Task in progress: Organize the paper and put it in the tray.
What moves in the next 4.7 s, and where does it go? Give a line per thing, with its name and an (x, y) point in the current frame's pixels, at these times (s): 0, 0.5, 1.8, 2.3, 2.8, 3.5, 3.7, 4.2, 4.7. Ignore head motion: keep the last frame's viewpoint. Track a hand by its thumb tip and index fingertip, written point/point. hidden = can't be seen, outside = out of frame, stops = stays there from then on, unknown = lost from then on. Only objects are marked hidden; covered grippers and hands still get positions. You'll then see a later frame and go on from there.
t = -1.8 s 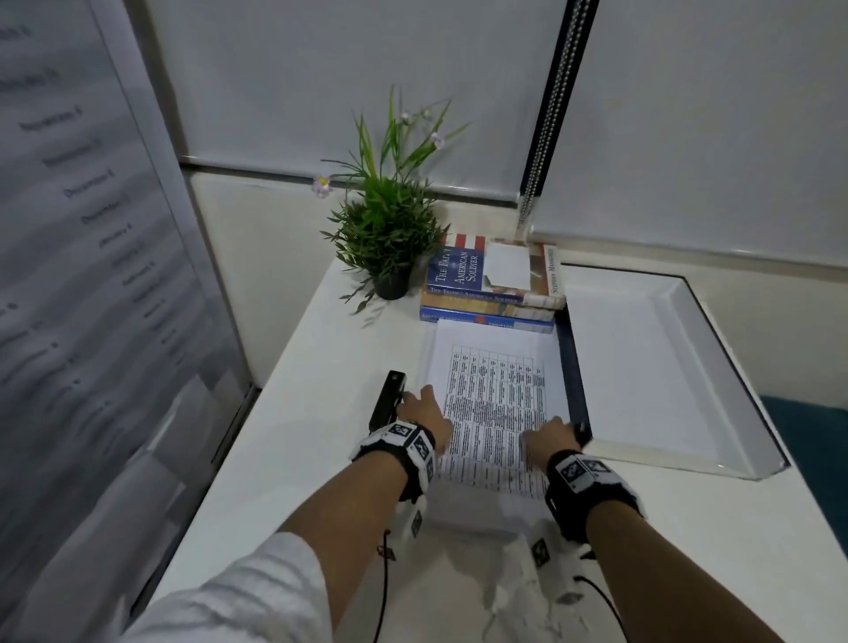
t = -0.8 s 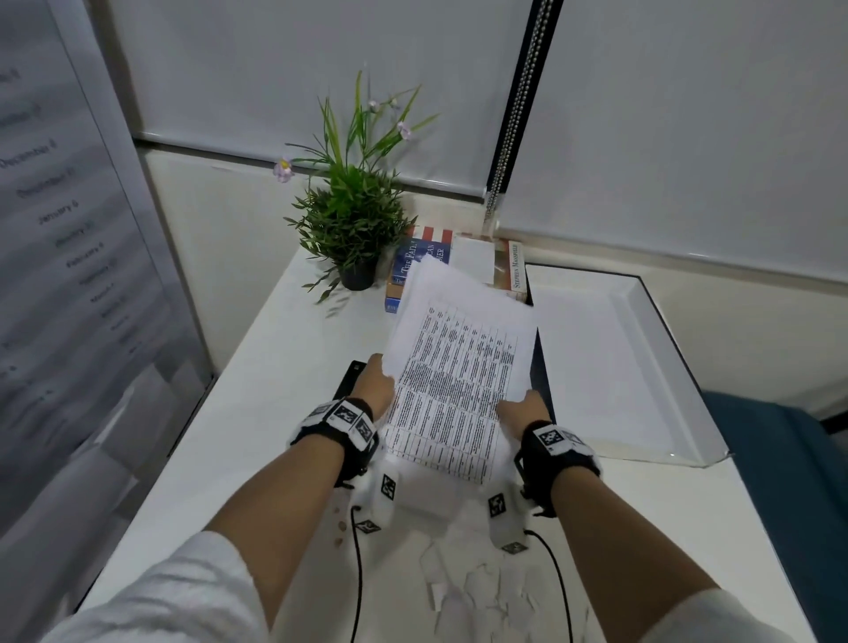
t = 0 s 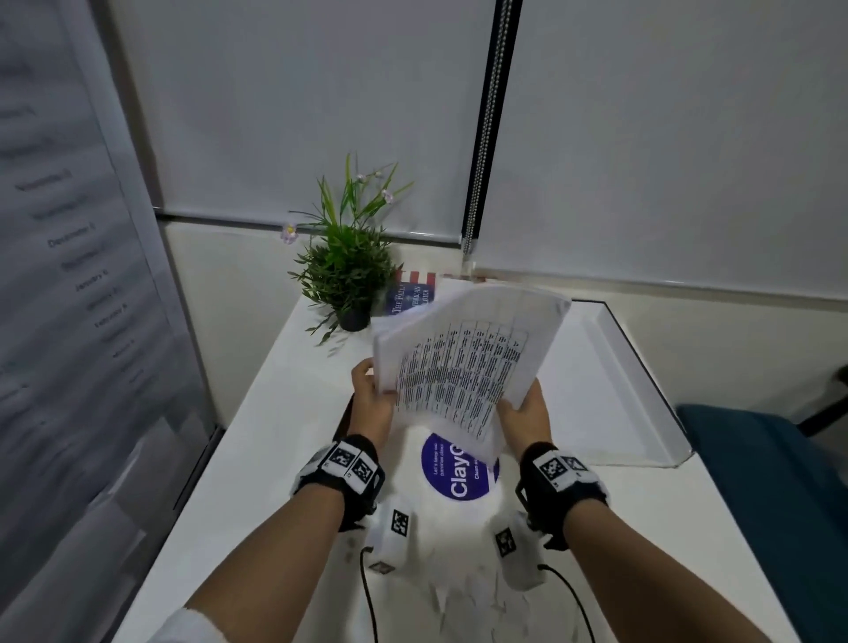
stack of printed paper: (461, 367) (456, 376) (459, 366) (470, 373) (485, 438) (474, 443) (469, 424) (404, 451) (279, 441)
left hand: (390, 390)/(381, 357) (387, 369)/(362, 335) (382, 328)/(379, 310) (424, 308)/(420, 300) (356, 443)/(353, 399) (363, 470)/(355, 447) (360, 458)/(347, 440) (326, 351)/(315, 317) (193, 355)/(205, 353)
right hand: (503, 397)/(513, 370) (520, 394)/(523, 374) (529, 347)/(526, 335) (507, 289)/(502, 293) (619, 415)/(609, 398) (582, 474)/(582, 453) (593, 432)/(589, 417) (448, 306)/(430, 298) (363, 292)/(370, 296)

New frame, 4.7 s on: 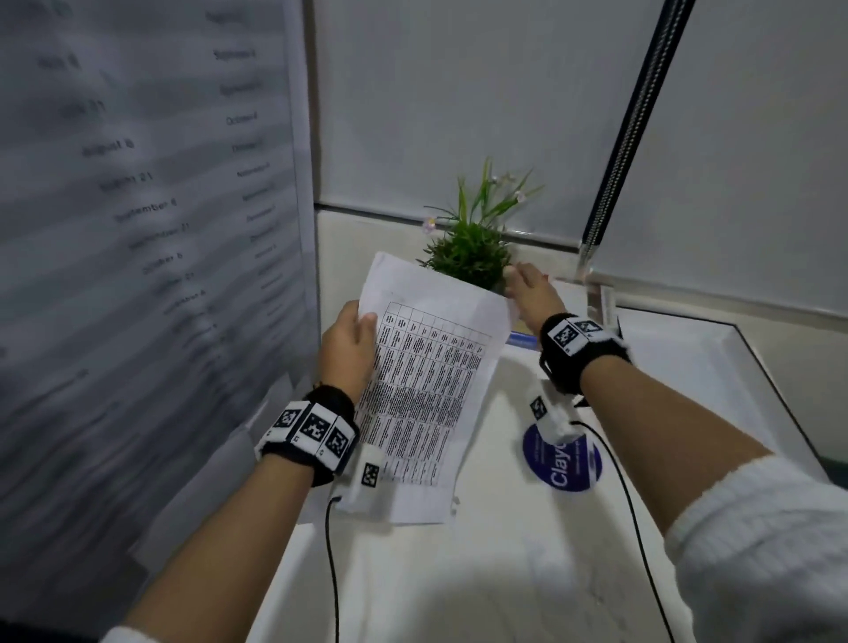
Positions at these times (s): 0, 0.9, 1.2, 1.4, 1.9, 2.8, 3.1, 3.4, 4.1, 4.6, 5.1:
stack of printed paper: (421, 391) (405, 360) (470, 352) (526, 359) (588, 415) (565, 446) (505, 381) (490, 367) (510, 364) (579, 363) (705, 379)
black stapler: hidden (476, 370) (608, 253) (739, 194) (765, 166) (664, 231) (641, 368) (588, 421) (595, 416) stops
left hand: (371, 308)/(372, 310) (358, 282)/(360, 289) (412, 270)/(413, 275) (477, 263)/(478, 269) (599, 285)/(603, 219) (556, 333)/(585, 267) (486, 296)/(504, 237) (468, 277)/(481, 224) (492, 281)/(497, 231) (561, 266)/(569, 217) (650, 282)/(613, 251)
right hand: (502, 277)/(503, 283) (479, 382)/(492, 377) (583, 269)/(598, 264) (694, 195)/(730, 188) (705, 146)/(719, 152) (642, 209)/(627, 239) (627, 378)/(642, 376) (583, 433)/(603, 432) (637, 433)/(638, 419) (661, 382)/(648, 380) (800, 461)/(784, 447)

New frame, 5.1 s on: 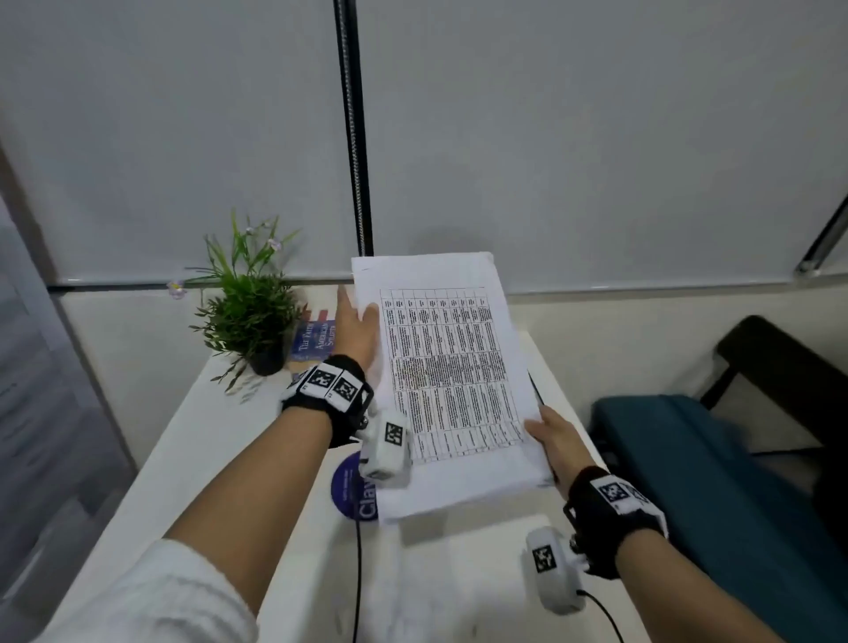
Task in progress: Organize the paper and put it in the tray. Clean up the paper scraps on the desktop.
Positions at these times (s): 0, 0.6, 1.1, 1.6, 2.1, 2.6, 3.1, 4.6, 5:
stack of printed paper: (448, 378) (467, 389) stops
white paper scraps: (412, 607) (412, 607) (412, 607) (412, 607) (412, 607) (412, 607) (450, 582) (509, 546) (494, 544)
left hand: (371, 308)/(341, 285) (418, 430)/(422, 426) (435, 424)/(423, 410) (433, 430)/(426, 421) (412, 488)/(418, 466) outside (442, 558)/(407, 518) (518, 558)/(485, 515) (518, 577)/(475, 539)
right hand: (521, 424)/(512, 417) (529, 408)/(528, 415) (537, 422)/(530, 410) (521, 432)/(526, 414) (499, 509)/(503, 481) outside outside (627, 563)/(632, 557) outside/(760, 639)

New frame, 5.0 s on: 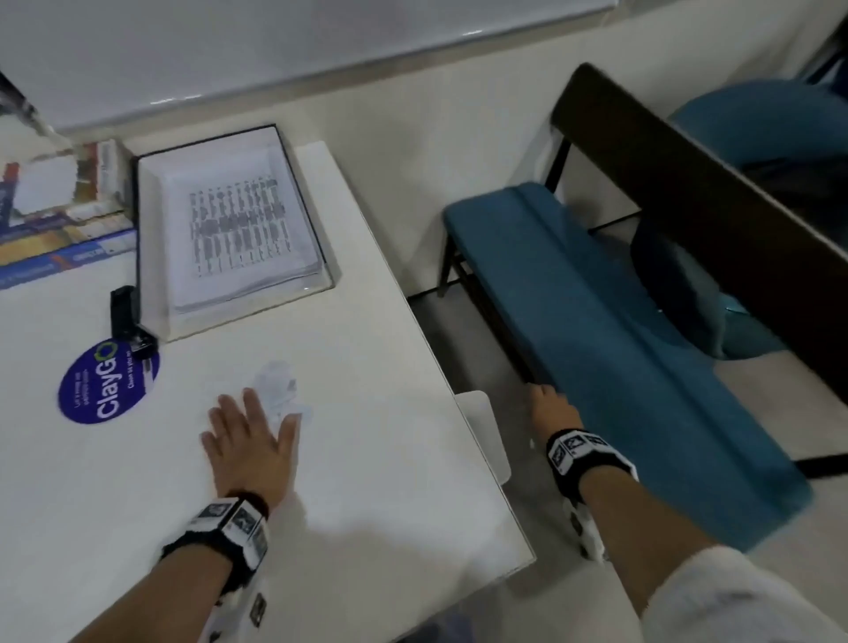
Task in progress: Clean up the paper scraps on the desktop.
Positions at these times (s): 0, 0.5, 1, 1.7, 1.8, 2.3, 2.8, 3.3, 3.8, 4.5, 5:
white paper scraps: (274, 392) (302, 378) (331, 364) (306, 378) (306, 378) (306, 378) (341, 364) (343, 356) (448, 355) hidden hidden
white plastic bin: (484, 435) (481, 431) (478, 428) (527, 368) (528, 372) (521, 403) (498, 390) (486, 383) (483, 373) (476, 379) (491, 395)

